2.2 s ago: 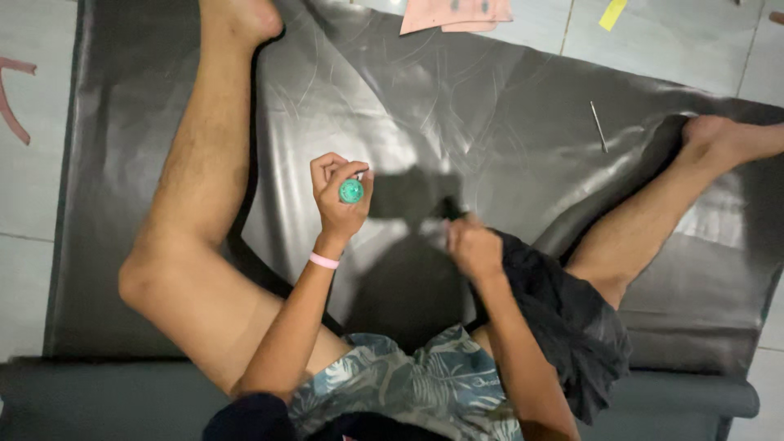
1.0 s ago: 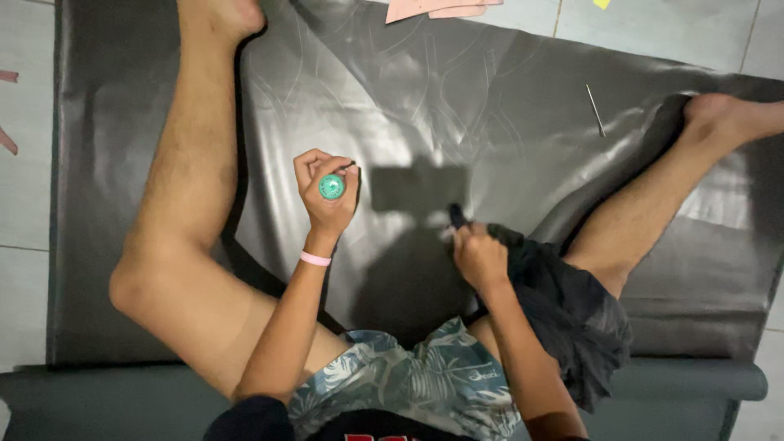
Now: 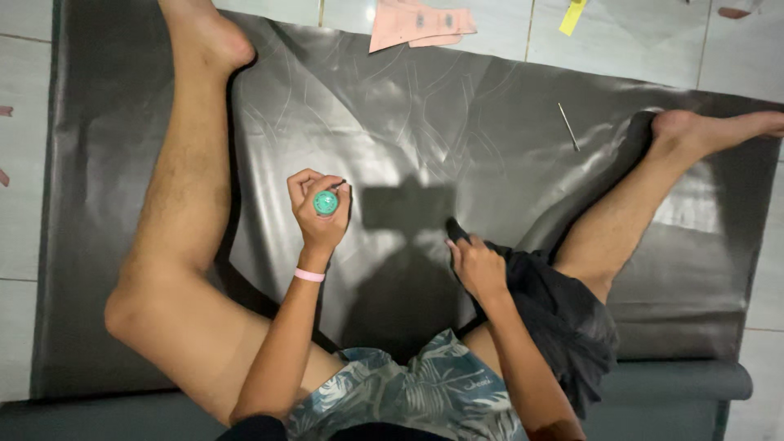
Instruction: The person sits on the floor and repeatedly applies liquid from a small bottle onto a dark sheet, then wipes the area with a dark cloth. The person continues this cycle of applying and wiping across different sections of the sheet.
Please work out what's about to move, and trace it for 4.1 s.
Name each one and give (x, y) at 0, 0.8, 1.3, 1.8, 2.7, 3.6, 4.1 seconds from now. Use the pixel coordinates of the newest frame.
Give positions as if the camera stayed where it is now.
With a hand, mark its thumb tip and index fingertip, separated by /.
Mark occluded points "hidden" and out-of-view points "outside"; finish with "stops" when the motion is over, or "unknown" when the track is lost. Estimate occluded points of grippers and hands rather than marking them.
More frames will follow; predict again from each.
small clear bottle with green cap and yellow label: (326, 201) (331, 202) (335, 203) (364, 215) (404, 179) (350, 197) (348, 198)
dark cloth: (551, 312) (556, 303) (557, 305) (553, 309) (540, 314) (551, 284) (556, 282)
left hand: (346, 185)/(339, 179) (350, 186)/(346, 181) (354, 186)/(348, 180) (376, 211)/(378, 197) (436, 198)/(427, 181) (366, 182)/(358, 176) (367, 187)/(355, 177)
right hand: (450, 246)/(462, 254) (459, 208)/(469, 217) (456, 209)/(465, 219) (451, 246)/(458, 250) (471, 237)/(451, 253) (453, 202)/(465, 206) (453, 205)/(465, 206)

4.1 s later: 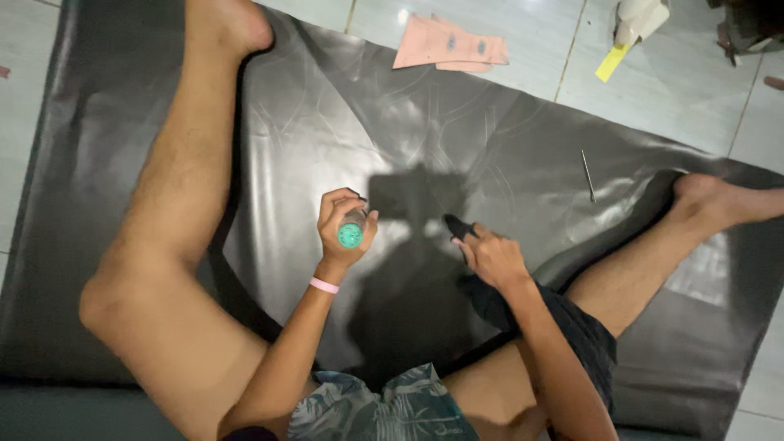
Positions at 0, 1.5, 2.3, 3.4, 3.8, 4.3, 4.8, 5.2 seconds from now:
dark cloth: (560, 328) (566, 326) (565, 328) (587, 327) (594, 324) (601, 314) (598, 296) (599, 297)
right hand: (459, 236)/(471, 238) (457, 218)/(467, 220) (440, 206)/(453, 212) (474, 205)/(484, 210) (488, 171)/(497, 177) (493, 120)/(504, 129) (490, 117)/(501, 126) (500, 113)/(511, 121)

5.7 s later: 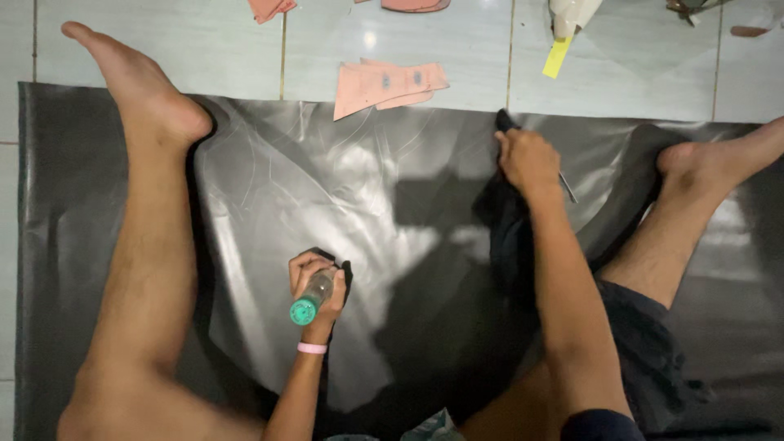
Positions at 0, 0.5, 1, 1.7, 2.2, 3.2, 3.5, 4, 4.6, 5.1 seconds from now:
small clear bottle with green cap and yellow label: (316, 292) (312, 294) (365, 293) (428, 279) (418, 274) (357, 254) (357, 253) stops
dark cloth: (606, 318) (540, 269) (572, 338) (583, 363) (589, 367) (532, 261) (533, 273) (538, 277) (604, 311) (610, 310)
left hand: (341, 270)/(328, 263) (338, 271)/(325, 264) (380, 282)/(370, 268) (434, 267)/(428, 256) (418, 277)/(418, 258) (379, 240)/(365, 230) stops
right hand: (496, 136)/(508, 146) (502, 137)/(513, 146) (451, 293)/(455, 289) (483, 310)/(468, 331) (490, 298)/(479, 320) (513, 163)/(528, 170) (480, 203)/(496, 206) (481, 186)/(497, 192) (463, 170)/(478, 176) (468, 189)/(484, 198)

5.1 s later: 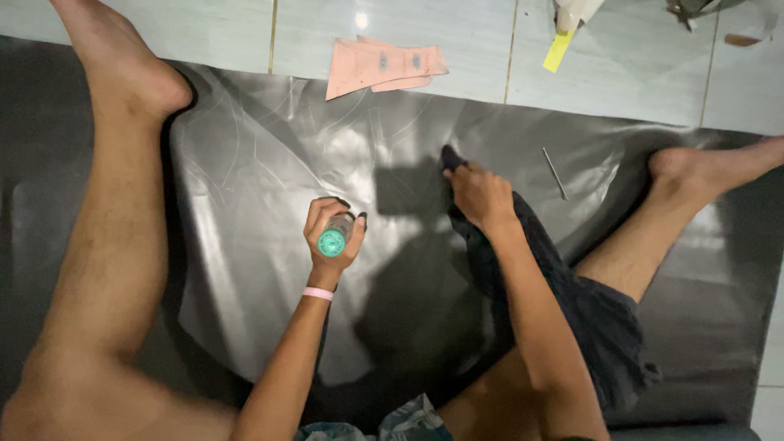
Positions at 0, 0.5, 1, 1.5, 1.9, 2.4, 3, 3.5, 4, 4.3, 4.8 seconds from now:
small clear bottle with green cap and yellow label: (338, 229) (338, 233) (332, 231) (328, 231) (332, 231) (337, 232) (336, 235) (336, 231) (338, 228) (335, 253) (319, 286)
dark cloth: (576, 300) (520, 288) (514, 296) (581, 320) (582, 319) (579, 330) (568, 322) (569, 323) (562, 331) (587, 314) (709, 309)
left hand: (361, 219)/(347, 212) (363, 222)/(348, 215) (359, 222)/(346, 216) (358, 220)/(344, 213) (359, 220)/(345, 214) (360, 222)/(346, 218) (361, 223)/(345, 216) (362, 224)/(346, 220) (359, 224)/(346, 220) (359, 248)/(347, 243) (345, 288)/(304, 278)
right hand: (449, 179)/(464, 189) (470, 215)/(485, 219) (472, 211)/(486, 214) (485, 254)/(491, 253) (481, 245)/(490, 246) (466, 226)/(481, 234) (435, 221)/(445, 224) (456, 227)/(466, 237) (462, 222)/(470, 236) (503, 283)/(493, 272) (760, 272)/(756, 295)

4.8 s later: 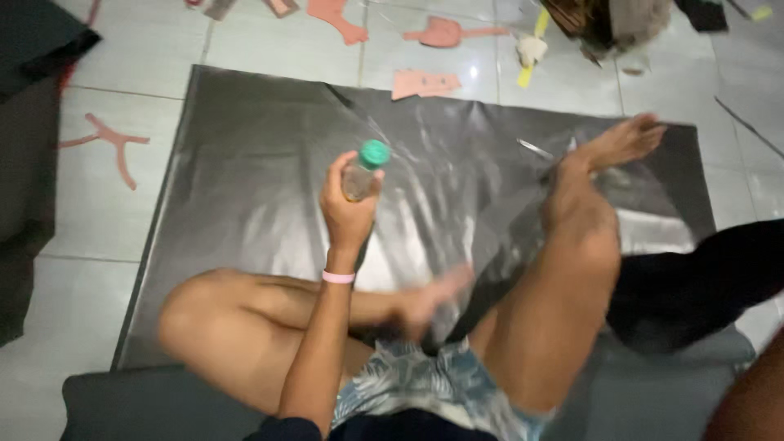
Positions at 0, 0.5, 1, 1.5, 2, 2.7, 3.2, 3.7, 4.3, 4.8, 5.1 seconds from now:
small clear bottle with green cap and yellow label: (361, 175) (417, 200) (389, 136) (395, 98) (352, 134) (343, 145) (363, 126) stops
dark cloth: (692, 282) (538, 287) (515, 265) (517, 257) (486, 234) (493, 227) (488, 229) (567, 222) (535, 219) (532, 220) (542, 223)
left hand: (380, 173)/(354, 155) (416, 225)/(417, 195) (379, 169)/(386, 154) (406, 140)/(405, 131) (375, 160)/(359, 141) (365, 169)/(350, 154) (384, 153)/(364, 128) (291, 158)/(279, 139) (267, 298)/(250, 283) (265, 309)/(249, 288) (260, 302)/(250, 287)
right hand: (736, 247)/(733, 268) (469, 221)/(475, 205) (439, 192)/(434, 202) (461, 189)/(444, 198) (467, 135)/(476, 143) (453, 159)/(462, 160) (459, 180)/(462, 182) (694, 175)/(690, 195) (455, 169)/(464, 171) (461, 187)/(465, 186) (472, 192)/(478, 192)

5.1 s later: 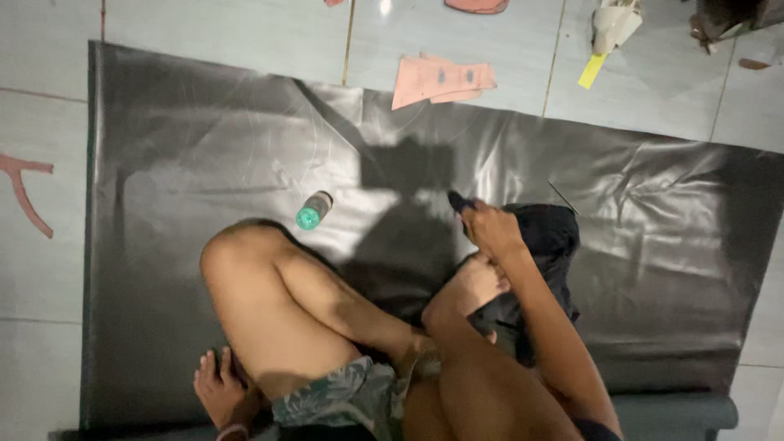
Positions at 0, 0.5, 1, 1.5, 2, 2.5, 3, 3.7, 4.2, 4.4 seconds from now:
small clear bottle with green cap and yellow label: (316, 209) (316, 209) (316, 209) (316, 209) (316, 209) (316, 209) (316, 209) (343, 175) (360, 183) (405, 181)
dark cloth: (545, 260) (542, 259) (542, 251) (547, 253) (549, 254) (553, 230) (549, 234) (545, 247) (545, 241) (551, 258)
left hand: (237, 362)/(223, 347) (232, 339)/(193, 337) (214, 320)/(189, 334) (223, 306)/(195, 322) (225, 278)/(196, 298) (228, 287)/(199, 303) (214, 294)/(190, 308) (359, 182)/(340, 154) (365, 188)/(358, 168) (401, 185)/(399, 171)
right hand: (464, 223)/(471, 220) (470, 226)/(475, 223) (453, 198)/(462, 199) (462, 189)/(468, 190) (484, 172)/(489, 177) (492, 143)/(497, 145) (464, 157)/(466, 158) (457, 164)/(460, 165) (459, 186)/(467, 187) (463, 184)/(462, 162)

